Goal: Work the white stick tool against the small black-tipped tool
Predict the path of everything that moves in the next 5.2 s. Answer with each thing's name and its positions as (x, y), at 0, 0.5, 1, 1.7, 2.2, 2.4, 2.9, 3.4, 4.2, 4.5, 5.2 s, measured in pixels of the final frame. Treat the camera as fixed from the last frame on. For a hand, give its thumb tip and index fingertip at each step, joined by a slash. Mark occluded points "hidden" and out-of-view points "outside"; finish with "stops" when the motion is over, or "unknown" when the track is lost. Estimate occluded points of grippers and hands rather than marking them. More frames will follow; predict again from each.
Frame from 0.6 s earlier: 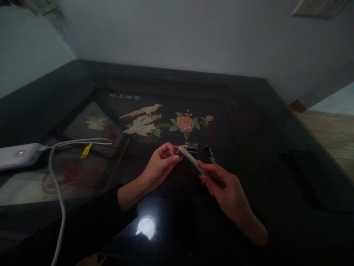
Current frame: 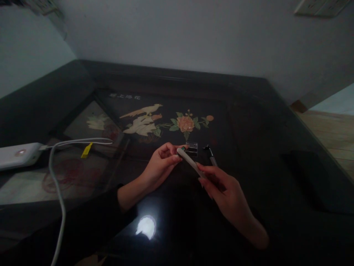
white toothbrush-like stick: (192, 163) (193, 162) (197, 158) (197, 157) (192, 164) (197, 158) (191, 165) (195, 161) (193, 163) stops
right hand: (200, 179)/(194, 169) (200, 178)/(193, 168) (205, 172)/(198, 163) (204, 172)/(197, 162) (199, 180)/(192, 168) (203, 174)/(196, 164) (198, 181)/(192, 170) (201, 176)/(195, 166) (200, 178)/(194, 167) stops

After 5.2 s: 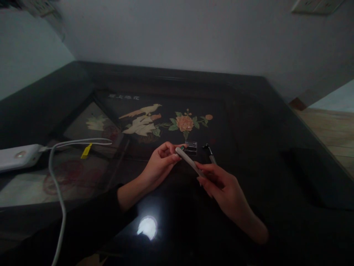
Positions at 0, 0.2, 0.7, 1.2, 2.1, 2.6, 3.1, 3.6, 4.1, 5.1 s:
white toothbrush-like stick: (191, 163) (196, 157) (190, 164) (194, 160) (191, 164) (196, 158) (194, 160) (191, 165) (195, 159) (191, 164)
right hand: (198, 178)/(192, 168) (202, 171)/(196, 162) (198, 179)/(191, 168) (200, 174)/(195, 165) (197, 179)/(191, 168) (201, 173)/(195, 164) (201, 175)/(194, 165) (198, 179)/(191, 168) (202, 173)/(196, 163) (198, 180)/(192, 169)

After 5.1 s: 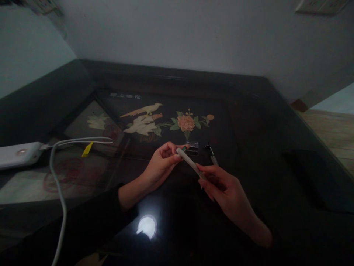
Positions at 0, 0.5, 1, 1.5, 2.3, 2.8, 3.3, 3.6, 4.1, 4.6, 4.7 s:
white toothbrush-like stick: (192, 164) (198, 158) (196, 160) (192, 165) (192, 165) (197, 160) (198, 159) (194, 162) (199, 157) (195, 162) (198, 158)
right hand: (200, 181)/(194, 169) (203, 173)/(198, 163) (202, 175)/(196, 165) (199, 180)/(193, 169) (198, 180)/(192, 170) (203, 175)/(196, 165) (203, 174)/(197, 164) (201, 177)/(194, 167) (205, 171)/(199, 162) (201, 177)/(195, 167) (204, 173)/(198, 163)

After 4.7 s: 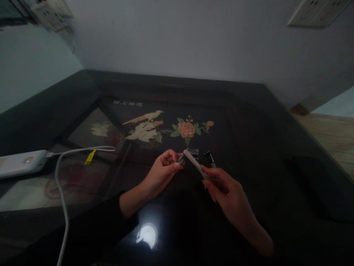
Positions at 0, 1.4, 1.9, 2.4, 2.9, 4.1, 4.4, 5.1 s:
white toothbrush-like stick: (198, 166) (192, 173) (198, 166) (194, 171) (192, 172) (198, 166) (193, 173) (206, 162)
right hand: (204, 181)/(198, 171) (197, 189)/(191, 179) (203, 181)/(197, 170) (199, 186)/(193, 175) (199, 188)/(193, 177) (203, 180)/(197, 170) (199, 188)/(192, 177) (208, 178)/(206, 167)

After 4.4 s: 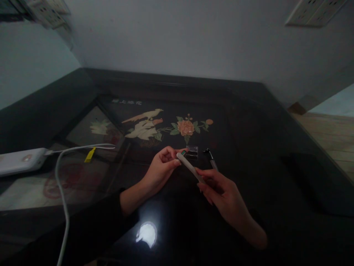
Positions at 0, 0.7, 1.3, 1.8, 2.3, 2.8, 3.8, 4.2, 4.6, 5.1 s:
white toothbrush-like stick: (192, 169) (206, 159) (200, 180) (206, 175) (216, 163) (214, 165) (212, 168) (209, 171) (209, 157) (203, 174)
small black razor cartridge: (182, 154) (184, 157) hidden hidden (201, 177) (201, 184) (200, 189) (200, 194) (191, 172) (182, 160)
left hand: (183, 161)/(174, 159) (186, 165)/(177, 160) (199, 187)/(193, 170) (198, 180)/(195, 172) (200, 184)/(197, 178) (201, 193)/(205, 196) (202, 195)/(200, 204) (203, 202)/(202, 202) (197, 180)/(195, 178) (189, 168)/(186, 164)
right hand: (198, 184)/(192, 173) (208, 174)/(205, 164) (200, 185)/(193, 183) (204, 180)/(200, 181) (205, 177)/(203, 175) (203, 179)/(200, 178) (200, 182)/(198, 184) (197, 185)/(195, 186) (210, 174)/(202, 160) (211, 190)/(201, 171)

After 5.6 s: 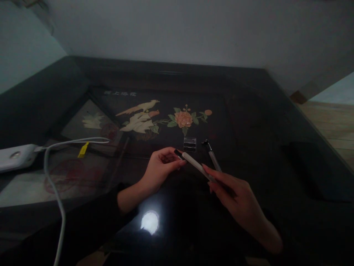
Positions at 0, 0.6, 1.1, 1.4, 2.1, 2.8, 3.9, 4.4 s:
white toothbrush-like stick: (201, 168) (195, 165) (201, 166) stops
left hand: (187, 162)/(183, 159) (194, 169)/(189, 165) (187, 159)/(182, 158) (189, 163)/(182, 162) (187, 160)/(179, 160) (187, 159)/(179, 160) (189, 161)/(181, 161) (190, 165)/(183, 163)

